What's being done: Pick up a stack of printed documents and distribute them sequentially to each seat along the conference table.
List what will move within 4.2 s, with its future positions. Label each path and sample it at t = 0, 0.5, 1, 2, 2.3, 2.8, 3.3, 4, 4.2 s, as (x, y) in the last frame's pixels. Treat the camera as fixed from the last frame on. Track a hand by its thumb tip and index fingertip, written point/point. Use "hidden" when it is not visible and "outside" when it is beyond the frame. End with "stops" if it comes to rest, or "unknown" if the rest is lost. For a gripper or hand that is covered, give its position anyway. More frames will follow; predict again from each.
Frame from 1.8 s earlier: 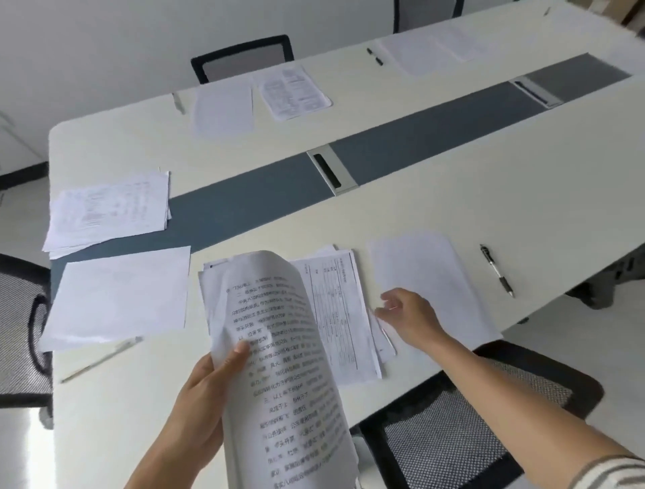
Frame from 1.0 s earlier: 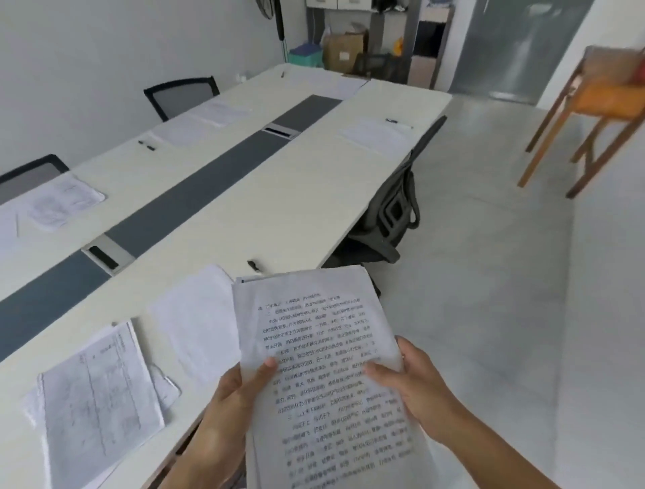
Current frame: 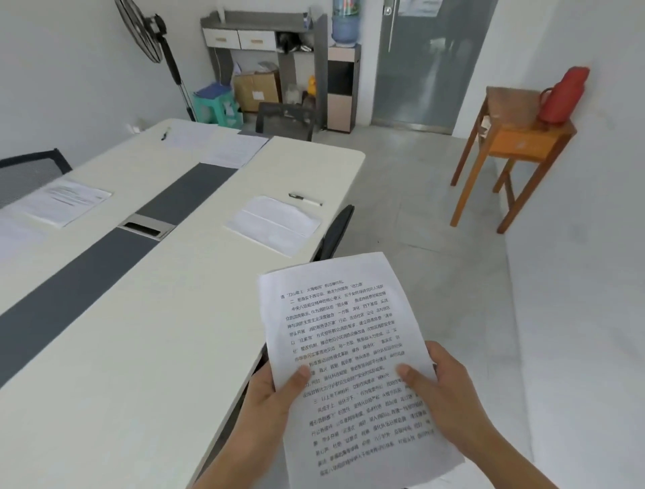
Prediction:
stack of printed text pages: (353, 371) (300, 283) (232, 261) (231, 274) (231, 274) (231, 274) (230, 281) (218, 280) (196, 258)
white pen with black cap: (304, 200) (304, 200) (304, 200) (299, 191) (299, 201) (269, 225) stops
left hand: (309, 370)/(319, 353) (271, 269)/(274, 264) (207, 255)/(203, 257) (284, 245)/(275, 244) (300, 251)/(290, 244) (299, 252)/(290, 243) (238, 295)/(223, 298) (232, 304)/(210, 304) (180, 258)/(160, 278)
right hand: (398, 366)/(401, 354) (340, 247)/(332, 240) (276, 229)/(271, 229) (304, 195)/(302, 195) (309, 201)/(308, 202) (281, 224)/(281, 225) (258, 237)/(254, 236) (226, 257)/(223, 260) (214, 230)/(204, 230)

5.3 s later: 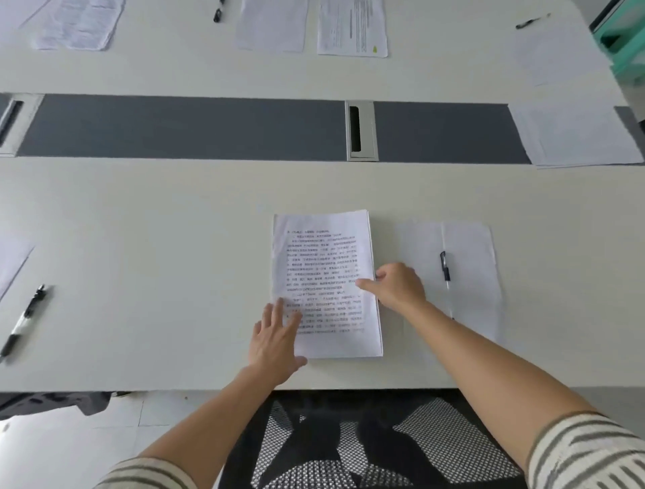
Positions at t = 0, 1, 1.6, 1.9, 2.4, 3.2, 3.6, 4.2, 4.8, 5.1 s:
creased blank sheet: (451, 282) (426, 282) (427, 287) (427, 287) (427, 287) hidden hidden hidden hidden hidden
blank white sheet: (12, 262) (12, 262) (12, 262) (12, 262) (12, 262) (12, 262) (12, 262) (12, 262) outside outside
pen with black cap and black grip: (23, 322) (23, 322) (23, 322) (23, 322) (23, 322) (23, 322) (23, 322) (23, 322) outside outside
left hand: (308, 356)/(300, 310) (304, 348)/(301, 306) (293, 403)/(297, 392) outside outside outside outside outside outside outside
right hand: (360, 281)/(382, 289) (403, 325)/(416, 291) (423, 385)/(418, 377) outside outside outside outside outside outside outside

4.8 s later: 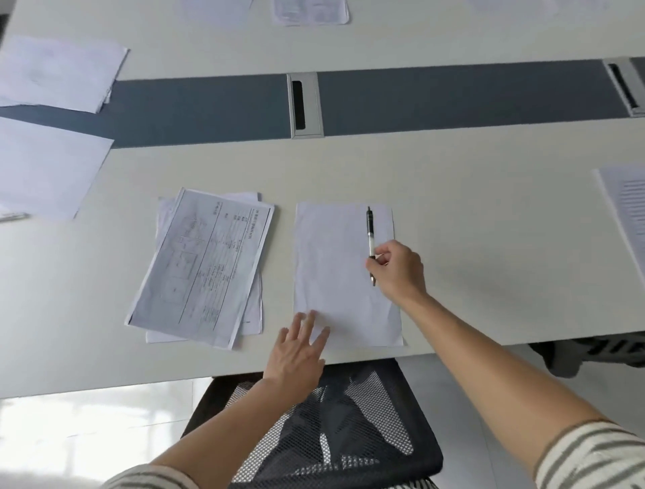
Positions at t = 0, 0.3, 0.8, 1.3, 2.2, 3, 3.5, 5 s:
stack of printed forms: (204, 267) (204, 267) (207, 266) (176, 235) (220, 264) (232, 272) stops
pen with black cap and black grip: (371, 245) (347, 262) (339, 262) stops
left hand: (323, 354)/(327, 320) (338, 346)/(336, 316) (179, 314)/(168, 284) (121, 268)/(93, 235) (146, 253)/(130, 233) (204, 337)/(193, 303) (210, 339)/(203, 303) outside/(85, 474)
right hand: (370, 262)/(375, 258) (346, 277)/(355, 274) (244, 259)/(271, 264) (182, 235)/(177, 228) (245, 240)/(247, 236) (285, 286)/(290, 257) (313, 305)/(327, 270) (263, 451)/(261, 440)

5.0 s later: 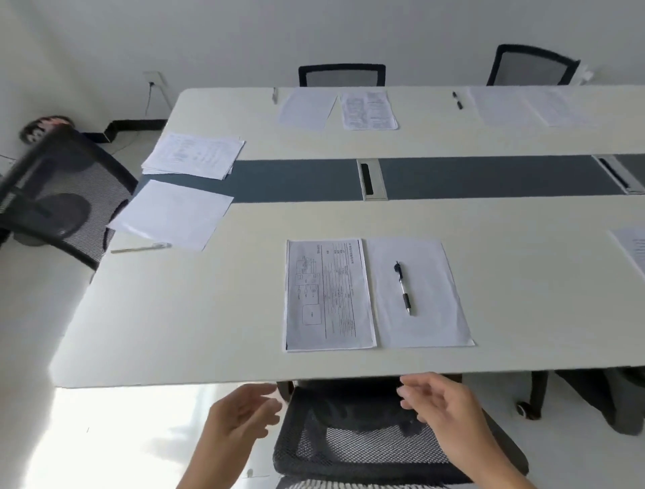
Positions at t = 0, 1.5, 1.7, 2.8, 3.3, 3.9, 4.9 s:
blank white sheet: (171, 214) (171, 214) (171, 214) (171, 214) (171, 214) (171, 214) (162, 203)
slim pale yellow pen: (140, 248) (140, 248) (140, 248) (140, 248) (140, 248) (140, 248) (148, 196)
left hand: (279, 405)/(277, 395) outside outside outside outside (50, 107)/(54, 109) (127, 205)/(149, 207)
right hand: (402, 394)/(398, 386) outside outside outside (14, 121)/(16, 118) (18, 150)/(23, 151) (154, 214)/(160, 220)

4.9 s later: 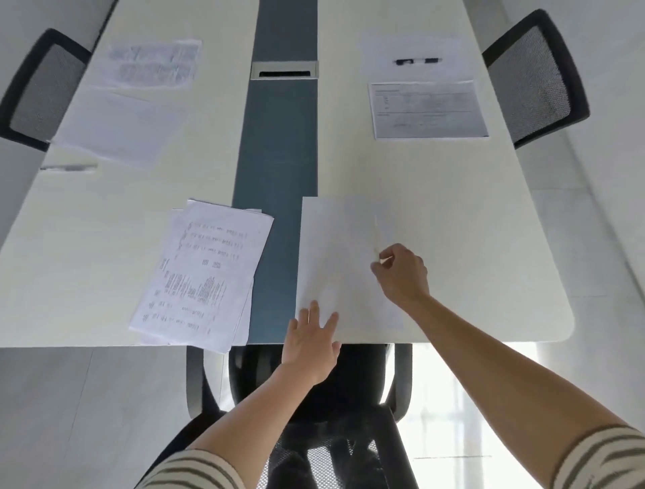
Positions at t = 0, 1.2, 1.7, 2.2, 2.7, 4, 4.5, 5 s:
stack of faintly printed worksheets: (205, 274) (207, 281) (185, 238) (209, 235) (218, 245) (248, 262) stops
blank white sheet: (348, 267) (330, 265) (330, 265) (330, 265) (330, 265) (340, 258) (342, 259) (335, 270)
slim pale yellow pen: (378, 245) (342, 257) stops
left hand: (338, 336)/(335, 306) (184, 333)/(177, 303) (145, 269)/(119, 237) (161, 255)/(154, 232) (165, 243)/(164, 234) (214, 321)/(208, 284) (213, 319)/(206, 283) (141, 368)/(150, 361)
right hand: (378, 262)/(382, 257) (227, 267)/(251, 273) (197, 249)/(198, 238) (225, 250)/(231, 221) (242, 253)/(250, 243) (318, 299)/(342, 270) (315, 299)/(340, 271) (313, 376)/(302, 376)

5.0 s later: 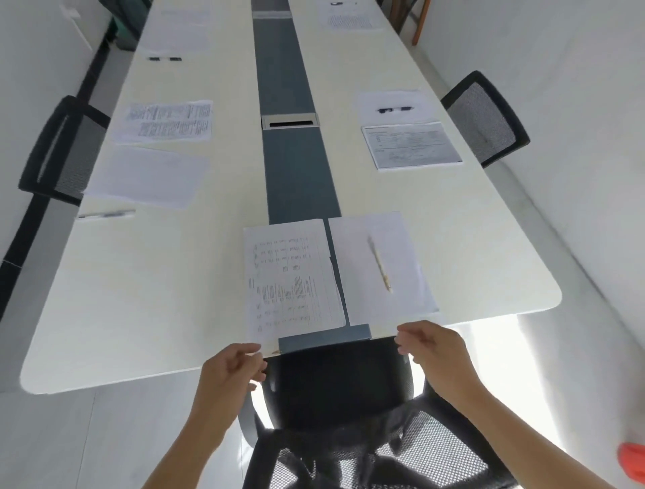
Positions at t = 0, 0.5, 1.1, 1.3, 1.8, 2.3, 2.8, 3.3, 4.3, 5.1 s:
stack of two-column printed pages: (165, 121) (165, 121) (165, 121) (165, 121) (165, 121) (165, 121) (165, 121) (165, 121) (165, 121) (170, 98)
left hand: (256, 358)/(262, 351) outside outside outside outside outside outside outside (65, 34)/(68, 35) (135, 88)/(159, 84)
right hand: (400, 339)/(395, 338) outside outside outside outside outside outside outside (72, 96)/(78, 95) (148, 90)/(148, 100)

